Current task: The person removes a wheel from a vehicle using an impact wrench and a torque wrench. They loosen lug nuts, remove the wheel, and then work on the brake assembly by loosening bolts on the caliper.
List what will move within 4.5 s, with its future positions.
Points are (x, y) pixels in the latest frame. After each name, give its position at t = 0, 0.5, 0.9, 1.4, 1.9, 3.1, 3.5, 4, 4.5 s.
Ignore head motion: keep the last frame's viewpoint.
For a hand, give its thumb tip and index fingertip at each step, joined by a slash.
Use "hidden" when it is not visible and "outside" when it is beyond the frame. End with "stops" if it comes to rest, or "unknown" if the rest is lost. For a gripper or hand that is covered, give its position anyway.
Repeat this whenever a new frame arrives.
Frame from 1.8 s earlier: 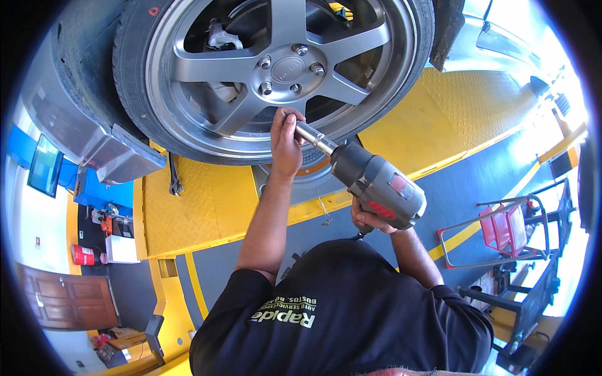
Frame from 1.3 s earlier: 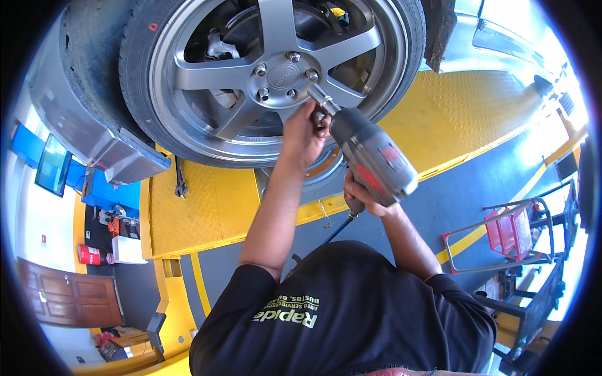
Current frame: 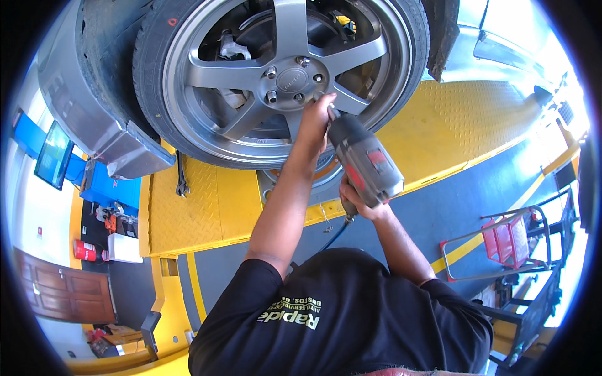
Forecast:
gray and red pneumatic impact wrench: (365, 162) (366, 188) (339, 160) (303, 159) (307, 164) (335, 143) (301, 142) (306, 140) (344, 169)
bunch of chrome lug nuts: hidden hidden (288, 135) hidden hidden hidden hidden hidden (275, 109)
chrome deep socket: (331, 110) (293, 152) (284, 110) (277, 102) (278, 100) (284, 85) (275, 77) (276, 80) (285, 101)
left hand: (327, 93)/(332, 98) (265, 129)/(278, 139) (276, 113)/(286, 116) (273, 100)/(287, 106) (282, 103)/(293, 105) (265, 85)/(287, 85) (266, 76)/(279, 78) (270, 77)/(281, 75) (267, 85)/(285, 86)
right hand: (341, 189)/(343, 185) (354, 223)/(351, 213) (320, 191)/(321, 186) (286, 189)/(281, 170) (291, 183)/(291, 170) (313, 174)/(309, 161) (284, 174)/(278, 154) (281, 167)/(283, 153) (317, 197)/(316, 190)

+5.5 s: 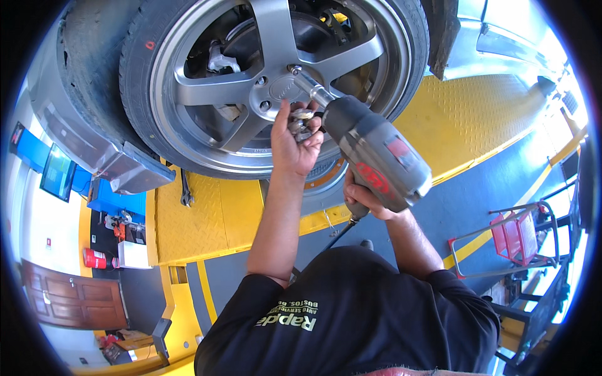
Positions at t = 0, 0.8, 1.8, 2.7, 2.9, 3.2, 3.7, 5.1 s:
gray and red pneumatic impact wrench: (377, 155) (338, 141) (367, 162) (230, 209) (221, 203) (224, 202) (221, 201) hidden
silver six-spoke wheel with tire: (286, 90) (286, 90) (286, 90) (286, 90) (286, 90) (286, 90) (286, 90) (275, 95)
bunch of chrome lug nuts: (301, 125) hidden (297, 113) (184, 233) (182, 228) (180, 229) (171, 231) hidden
chrome deep socket: (309, 86) (304, 77) (309, 96) (192, 214) (192, 207) (194, 204) (189, 206) hidden
left hand: (280, 102)/(298, 106) (297, 74)/(310, 77) (289, 81)/(308, 85) (185, 229)/(183, 230) (183, 226)/(180, 226) (184, 226)/(177, 226) (174, 223)/(165, 225) (305, 4)/(257, 14)
right hand: (351, 192)/(352, 183) (309, 172)/(308, 155) (338, 196)/(335, 178) (233, 232)/(226, 223) (220, 222)/(216, 219) (219, 219)/(221, 219) (223, 221)/(240, 223) (378, 98)/(366, 98)

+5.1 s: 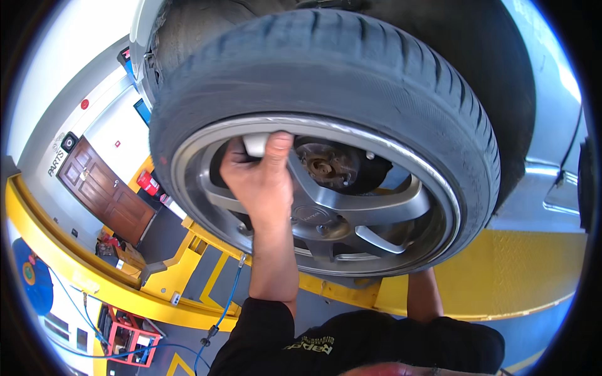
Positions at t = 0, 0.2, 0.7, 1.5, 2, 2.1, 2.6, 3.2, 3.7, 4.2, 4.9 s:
silver six-spoke wheel with tire: (320, 169) (314, 190) (389, 365) outside outside outside outside outside outside outside hidden
left hand: (286, 132)/(267, 120) (193, 153)/(198, 142) (94, 342)/(214, 167) unknown
right hand: (439, 206)/(428, 201) (452, 231)/(442, 221) outside/(448, 364) outside outside outside outside outside outside outside (392, 318)/(394, 313)

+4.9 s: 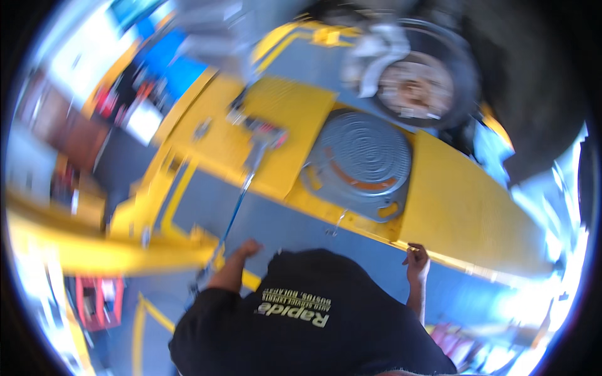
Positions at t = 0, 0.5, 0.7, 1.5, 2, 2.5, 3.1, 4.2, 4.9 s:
long chrome torque wrench: outside outside outside outside (258, 222) (308, 150) (289, 153) (346, 224) (374, 233)
chrome deep socket: (235, 117) (235, 117) (235, 117) (235, 117) (235, 117) (241, 118) (248, 120) (332, 158) hidden
left hand: (266, 246)/(260, 247) (249, 329)/(244, 331) outside outside (205, 202)/(196, 195) (242, 135)/(251, 117) (247, 128)/(247, 119) (333, 140)/(337, 144) (370, 218)/(373, 192)
right hand: (406, 254)/(406, 249) (302, 217)/(296, 212) (255, 252)/(248, 248) outside (282, 236)/(291, 231) (310, 174)/(321, 178) (264, 133)/(282, 138) (351, 240)/(351, 239) (376, 251)/(375, 253)

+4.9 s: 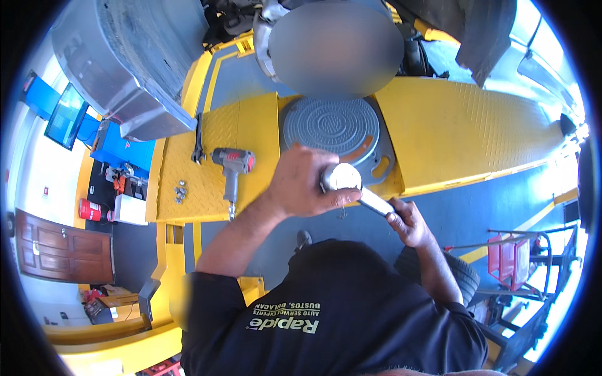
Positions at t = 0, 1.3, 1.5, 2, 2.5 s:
long chrome torque wrench: (373, 200) (376, 198) (377, 200) (376, 216) (336, 196)
left hand: (351, 192)/(341, 165) (345, 203)/(353, 177) (344, 205)/(354, 177) (350, 219)/(349, 197) (292, 173)/(290, 166)
right hand: (385, 215)/(387, 216) (384, 209)/(387, 206) (387, 209)/(391, 204) (387, 223)/(390, 220) (377, 226)/(380, 216)

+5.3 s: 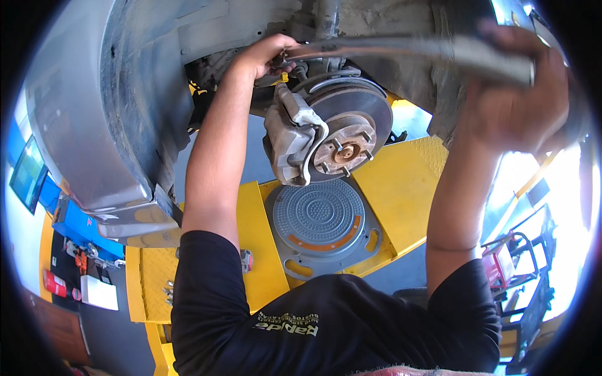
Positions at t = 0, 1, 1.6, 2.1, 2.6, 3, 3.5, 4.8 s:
long chrome torque wrench: (404, 47) (388, 18) (440, 84) (415, 86) (364, 96) (393, 96) (361, 101) (359, 82)
chrome deep socket: (295, 62) (314, 57) (374, 66) (436, 84) (397, 72) (421, 79) (394, 69) (265, 41)
left hand: (298, 47)/(300, 56) (305, 52)/(305, 56) outside (404, 171)/(406, 127) (354, 201)/(363, 144) (344, 235)/(359, 160) (330, 236)/(347, 161) (260, 23)/(263, 32)

